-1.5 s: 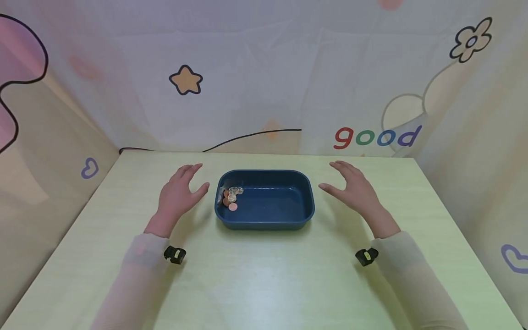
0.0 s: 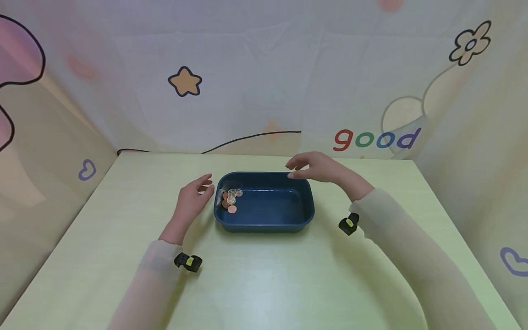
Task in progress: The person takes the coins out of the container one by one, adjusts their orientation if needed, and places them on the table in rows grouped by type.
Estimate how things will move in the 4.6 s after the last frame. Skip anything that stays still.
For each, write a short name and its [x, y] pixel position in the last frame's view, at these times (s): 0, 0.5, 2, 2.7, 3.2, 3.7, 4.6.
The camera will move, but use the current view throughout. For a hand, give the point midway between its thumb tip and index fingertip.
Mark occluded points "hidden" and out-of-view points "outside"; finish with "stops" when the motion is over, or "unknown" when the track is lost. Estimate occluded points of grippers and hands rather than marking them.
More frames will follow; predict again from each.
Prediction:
right hand: [290, 171] [275, 173] [242, 188] [239, 194] [235, 195] [235, 198] [237, 200]

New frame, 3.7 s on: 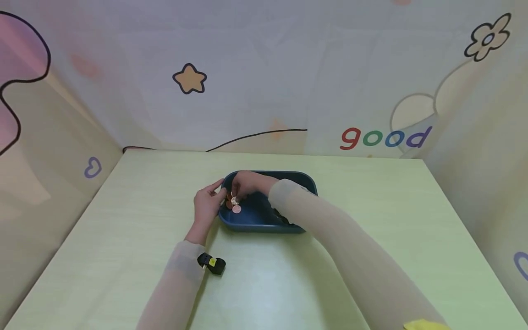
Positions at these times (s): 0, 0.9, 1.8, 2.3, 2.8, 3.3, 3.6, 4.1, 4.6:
large silver coin: [234, 200] [236, 202] [239, 194] [243, 183] [255, 178] [276, 181] [292, 182] [306, 185] [318, 186]
right hand: [240, 197] [242, 199] [244, 188] [248, 180] [260, 174] [279, 177] [295, 180] [308, 181] [320, 182]

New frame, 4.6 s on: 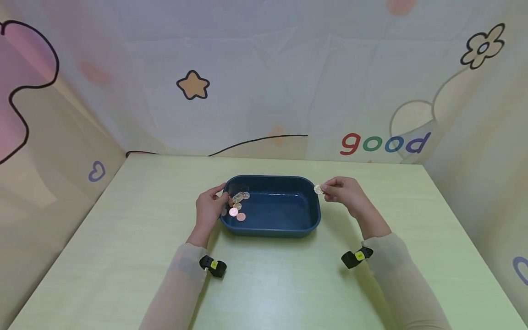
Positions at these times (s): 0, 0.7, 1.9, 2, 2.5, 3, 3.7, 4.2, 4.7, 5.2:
large silver coin: [318, 190] [324, 194] [323, 205] stops
right hand: [320, 186] [325, 190] [324, 201] [324, 201] [324, 201] [324, 202] [324, 201] [325, 198] [329, 191] [327, 174]

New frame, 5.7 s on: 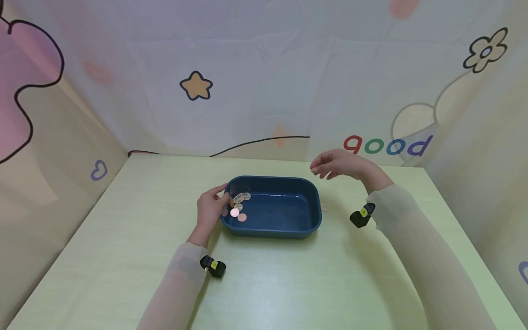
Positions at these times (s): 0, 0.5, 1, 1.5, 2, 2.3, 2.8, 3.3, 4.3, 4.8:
copper coin: [242, 217] [242, 217] [242, 217] [242, 217] [242, 217] [242, 217] [243, 218] [245, 217] [247, 197] [258, 186]
right hand: [311, 171] [285, 177] [267, 185] [255, 197] [247, 207] [246, 210] [245, 214] [248, 213] [252, 192] [262, 183]

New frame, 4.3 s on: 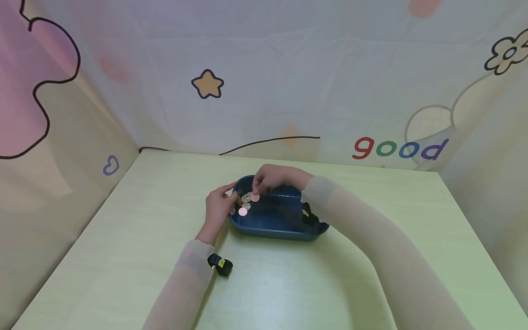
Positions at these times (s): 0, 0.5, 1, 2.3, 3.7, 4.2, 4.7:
copper coin: [255, 197] [267, 186] [279, 185] [323, 206] [337, 224] stops
right hand: [260, 191] [271, 183] [282, 181] [322, 202] [336, 219] stops

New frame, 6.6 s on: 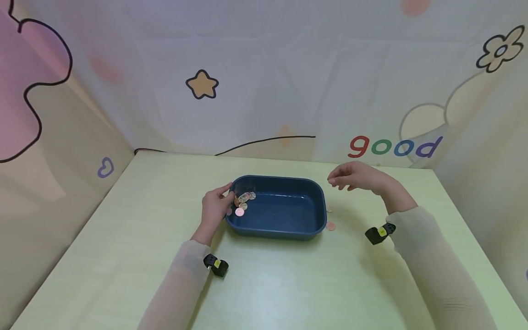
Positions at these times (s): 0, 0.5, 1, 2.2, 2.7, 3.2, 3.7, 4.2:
right hand: [327, 181] [301, 175] [275, 178] [248, 190] [248, 195] [246, 198] [248, 197] [252, 189]

